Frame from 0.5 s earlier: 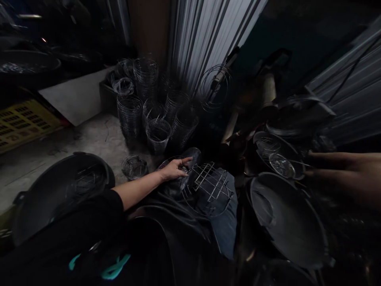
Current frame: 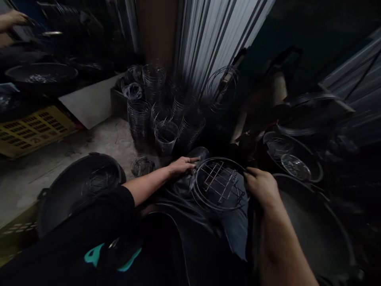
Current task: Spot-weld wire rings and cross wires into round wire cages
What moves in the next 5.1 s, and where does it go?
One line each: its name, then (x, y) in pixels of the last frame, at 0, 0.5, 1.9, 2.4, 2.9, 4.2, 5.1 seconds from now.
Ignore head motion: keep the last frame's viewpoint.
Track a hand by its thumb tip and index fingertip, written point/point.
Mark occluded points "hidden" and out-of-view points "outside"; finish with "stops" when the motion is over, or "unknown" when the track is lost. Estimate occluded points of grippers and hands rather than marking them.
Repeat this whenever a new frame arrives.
left hand: (197, 168)/(200, 160) (206, 165)/(212, 155) (192, 186)/(210, 160) (207, 162)/(215, 153) (207, 166)/(220, 156) (203, 133)/(205, 109) (215, 162)/(228, 153)
right hand: (245, 174)/(241, 172) (245, 199)/(247, 193) (229, 211)/(233, 196) (240, 204)/(241, 194) (241, 202)/(241, 194) (250, 195)/(255, 182) (247, 192)/(251, 186)

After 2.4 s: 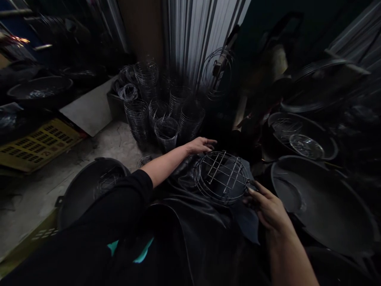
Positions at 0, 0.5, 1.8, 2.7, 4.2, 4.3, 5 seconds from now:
round wire grid cage: (221, 176) (222, 178) (222, 179) (225, 176) (221, 179) (222, 179) (225, 164)
left hand: (208, 154)/(216, 144) (209, 158)/(221, 146) (199, 123)/(198, 98) (216, 153)/(229, 142) (213, 160)/(215, 148) (213, 160)/(215, 148) (221, 158)/(220, 137)
right hand: (247, 191)/(247, 181) (247, 189)/(247, 181) (255, 181)/(260, 167) (251, 179)/(255, 171) (243, 188)/(250, 181) (243, 188)/(250, 181) (290, 224)/(283, 215)

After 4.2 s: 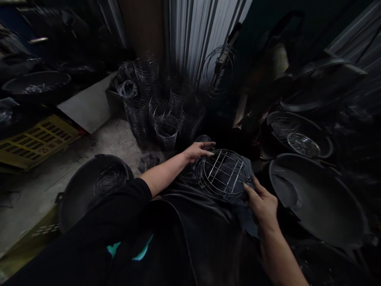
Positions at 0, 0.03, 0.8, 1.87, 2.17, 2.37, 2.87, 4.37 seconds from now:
round wire grid cage: (222, 175) (223, 174) (226, 159) (235, 168) (236, 168) (235, 168) (235, 167) (227, 166)
bunch of short wire pieces: hidden hidden hidden (302, 270) (304, 271) (306, 268) hidden (284, 278)
left hand: (214, 156)/(216, 144) (214, 156)/(216, 144) (222, 153)/(221, 134) (234, 165)/(230, 146) (236, 165)/(231, 146) (235, 165)/(230, 146) (235, 165)/(230, 146) (228, 159)/(223, 144)
right hand: (243, 182)/(250, 176) (243, 182)/(250, 176) (288, 216)/(281, 208) (300, 261)/(301, 264) (309, 264)/(306, 265) (309, 265)/(304, 265) unknown

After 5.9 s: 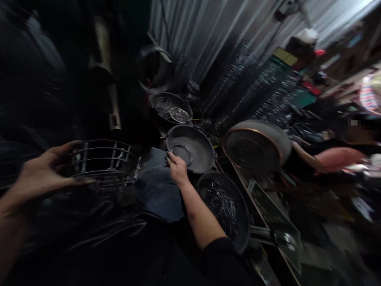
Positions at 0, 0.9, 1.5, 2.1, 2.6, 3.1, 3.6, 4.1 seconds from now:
round wire grid cage: (104, 165) (111, 166) (114, 163) (113, 142) (114, 136) (115, 134) (114, 131) (114, 128)
bunch of short wire pieces: (168, 156) (126, 171) (118, 171) (115, 150) hidden hidden hidden hidden
left hand: (95, 168)/(80, 143) (108, 180)/(98, 148) (114, 177)/(101, 146) (114, 156)/(99, 127) (115, 148)/(99, 121) (114, 147)/(100, 120) (113, 138)/(100, 113) (113, 133)/(97, 109)
right hand: (169, 160)/(165, 154) (127, 171)/(121, 166) (118, 172)/(115, 169) (118, 148)/(116, 149) (117, 142)/(116, 141) (117, 138)/(117, 139) (115, 131)/(116, 128) (123, 151)/(126, 146)

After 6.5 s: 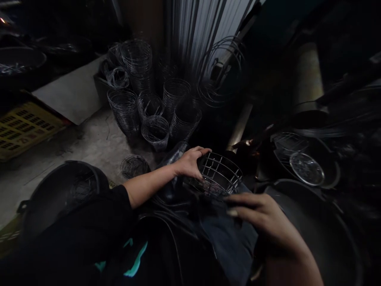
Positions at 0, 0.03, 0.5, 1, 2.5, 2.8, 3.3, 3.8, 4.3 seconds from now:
round wire grid cage: (218, 175) (219, 175) (226, 169) (237, 155) (224, 167) (228, 174) (234, 167) (242, 155) (240, 151)
left hand: (205, 183)/(213, 152) (206, 184)/(214, 152) (213, 180)/(218, 148) (225, 165)/(227, 134) (211, 179)/(218, 142) (219, 187)/(227, 151) (227, 181)/(233, 147) (230, 166)/(238, 134) (233, 156)/(239, 128)
right hand: (228, 210)/(221, 204) (227, 202)/(221, 197) (230, 185)/(222, 180) (244, 165)/(238, 161) (218, 194)/(212, 187) (222, 187)/(216, 187) (237, 183)/(226, 174) (244, 166)/(237, 160) (245, 153)/(240, 151)

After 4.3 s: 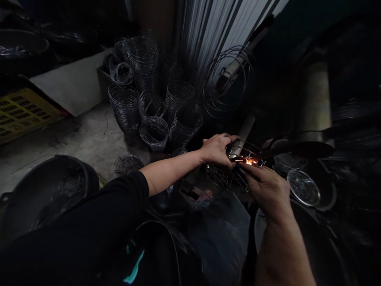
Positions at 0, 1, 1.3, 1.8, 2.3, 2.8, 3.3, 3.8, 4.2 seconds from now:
round wire grid cage: (239, 165) (225, 174) (220, 182) (217, 187) (225, 185) (240, 172) (240, 170) (240, 161) (238, 159)
left hand: (232, 170)/(240, 140) (210, 183)/(217, 148) (211, 191)/(218, 155) (206, 198)/(215, 161) (217, 199)/(223, 162) (231, 182)/(234, 148) (233, 176)/(238, 146) (239, 168)/(240, 140) (239, 163)/(239, 137)
right hand: (245, 169)/(239, 165) (215, 221)/(211, 200) (192, 222)/(179, 215) (204, 236)/(205, 205) (223, 203)/(216, 192) (240, 186)/(231, 179) (240, 178)/(233, 173) (246, 167)/(239, 164) (257, 179)/(263, 170)

